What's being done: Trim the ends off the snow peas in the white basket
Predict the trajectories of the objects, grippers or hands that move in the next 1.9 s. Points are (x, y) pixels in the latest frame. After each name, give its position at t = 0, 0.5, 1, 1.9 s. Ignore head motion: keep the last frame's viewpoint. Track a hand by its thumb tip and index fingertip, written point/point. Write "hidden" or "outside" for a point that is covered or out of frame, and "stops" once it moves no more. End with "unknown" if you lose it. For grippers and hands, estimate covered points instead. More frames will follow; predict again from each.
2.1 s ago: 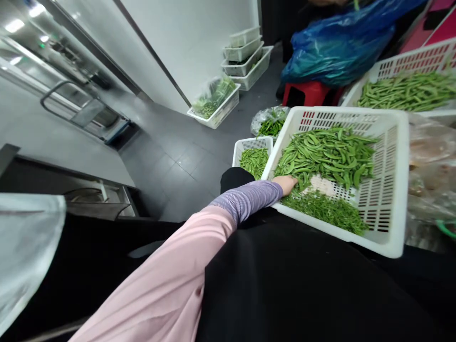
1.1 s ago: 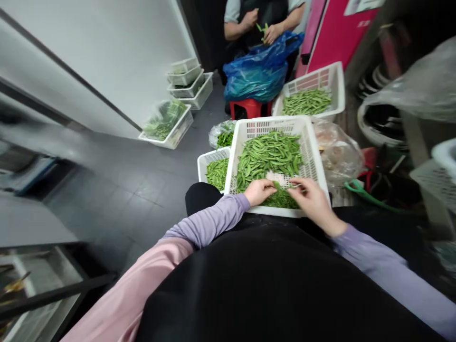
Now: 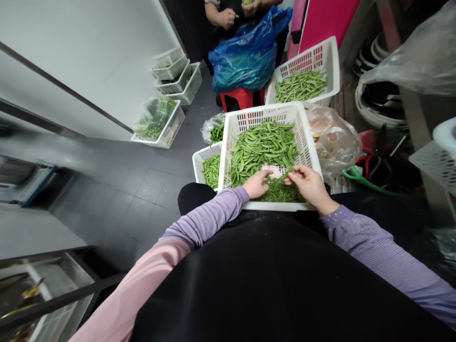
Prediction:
left hand: (267, 186)/(272, 178) (279, 173)/(278, 179) (257, 189)/(261, 188) (275, 185)/(273, 190)
right hand: (286, 174)/(290, 172) (280, 175)/(281, 176) (310, 155)/(310, 155) (277, 178)/(281, 184)

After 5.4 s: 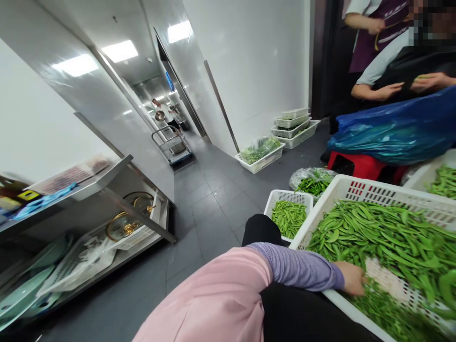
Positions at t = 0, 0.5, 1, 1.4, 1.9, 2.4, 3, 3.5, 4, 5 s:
bunch of snow peas: hidden hidden (449, 319) outside (445, 306) (418, 303) outside (411, 302) outside (448, 309)
snow pea pod: hidden hidden hidden hidden (392, 282) (407, 292) (413, 285) hidden hidden hidden
left hand: (371, 295)/(377, 289) (403, 299)/(397, 303) (419, 299)/(417, 305) (357, 282)/(364, 280) (381, 288)/(373, 279) (414, 288)/(409, 295) (368, 277)/(377, 274) (400, 292)/(389, 289) unknown

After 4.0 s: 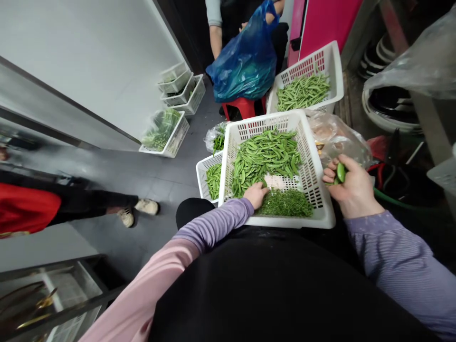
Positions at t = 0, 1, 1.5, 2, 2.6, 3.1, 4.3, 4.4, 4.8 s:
bunch of snow peas: (340, 173) (290, 190) (288, 193) (299, 184) (287, 198) hidden (300, 179) (300, 180) (292, 187)
snow pea pod: hidden (263, 178) (275, 190) (282, 186) (273, 194) hidden hidden hidden hidden
right hand: (328, 156)/(331, 165) (280, 191)/(277, 189) (280, 194)/(272, 191) (284, 182)/(284, 178) (279, 198)/(278, 196) unknown

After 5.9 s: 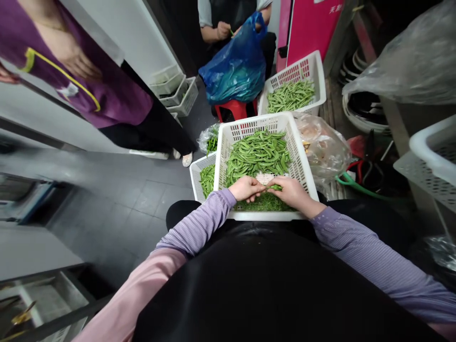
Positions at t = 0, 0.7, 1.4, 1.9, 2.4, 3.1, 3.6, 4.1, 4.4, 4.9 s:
bunch of snow peas: (275, 187) (292, 173) (276, 187) (306, 171) (275, 180) (281, 181) (284, 177) (316, 165) (303, 171) (274, 185)
snow pea pod: (266, 188) (275, 178) (268, 187) hidden hidden hidden hidden hidden hidden hidden
left hand: (266, 189)/(263, 195) (255, 200)/(259, 202) (267, 188)/(264, 194) (250, 188)/(249, 183) (266, 187)/(263, 191) (262, 192)/(259, 197) (264, 190)/(261, 196) (264, 201)/(266, 196) (250, 190)/(250, 190) (262, 185)/(261, 189)
right hand: (268, 190)/(265, 188) (276, 175)/(281, 173) (266, 193)/(270, 193) (302, 158)/(302, 158) (267, 183)/(267, 179) (273, 182)/(270, 180) (276, 178)/(272, 173) (308, 154)/(310, 154) (297, 156)/(298, 159) (267, 187)/(264, 185)

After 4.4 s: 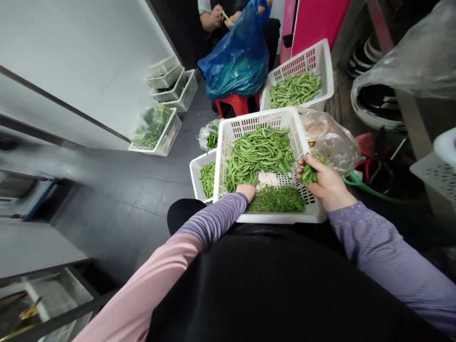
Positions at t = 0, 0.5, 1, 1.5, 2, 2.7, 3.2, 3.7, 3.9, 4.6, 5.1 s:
bunch of snow peas: (310, 173) (278, 186) (303, 174) (293, 176) (298, 178) (290, 173) (283, 184) (290, 184) (290, 174) (316, 165) (283, 179)
snow pea pod: hidden (267, 187) (284, 186) (276, 184) hidden hidden hidden hidden hidden hidden hidden
snow pea pod: hidden hidden hidden hidden hidden hidden (269, 184) (276, 178) (270, 183) hidden hidden
left hand: (252, 190)/(252, 190) (265, 186)/(264, 191) (265, 197)/(268, 200) (270, 193)/(267, 200) (261, 193)/(261, 195) (255, 186)/(252, 187) (271, 181)/(268, 186) (269, 190)/(271, 189) (266, 190)/(260, 196) (252, 192)/(252, 188) (260, 181)/(257, 178)
right hand: (303, 157)/(305, 159) (270, 188)/(267, 187) (286, 174)/(288, 173) (284, 179)/(279, 174) (295, 165)/(295, 167) (279, 180)/(278, 162) (271, 188)/(272, 184) (280, 176)/(276, 169) (279, 180)/(275, 166) (317, 152)/(314, 146) (269, 181)/(273, 176)

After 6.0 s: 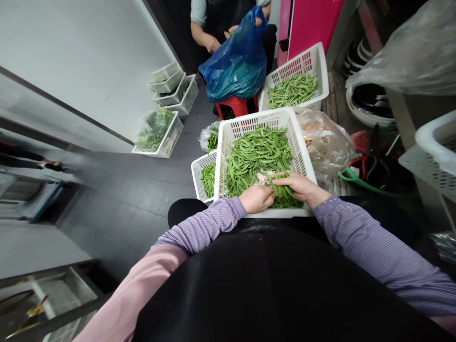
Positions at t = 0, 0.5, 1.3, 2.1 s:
bunch of snow peas: (282, 187) (282, 189) (280, 190) (300, 167)
left hand: (272, 195)/(271, 199) (259, 180)/(266, 175) (267, 181)/(268, 188) (260, 197)/(262, 195)
right hand: (271, 185)/(269, 180) (275, 186)/(268, 185) (270, 191)/(269, 189) (289, 163)/(286, 162)

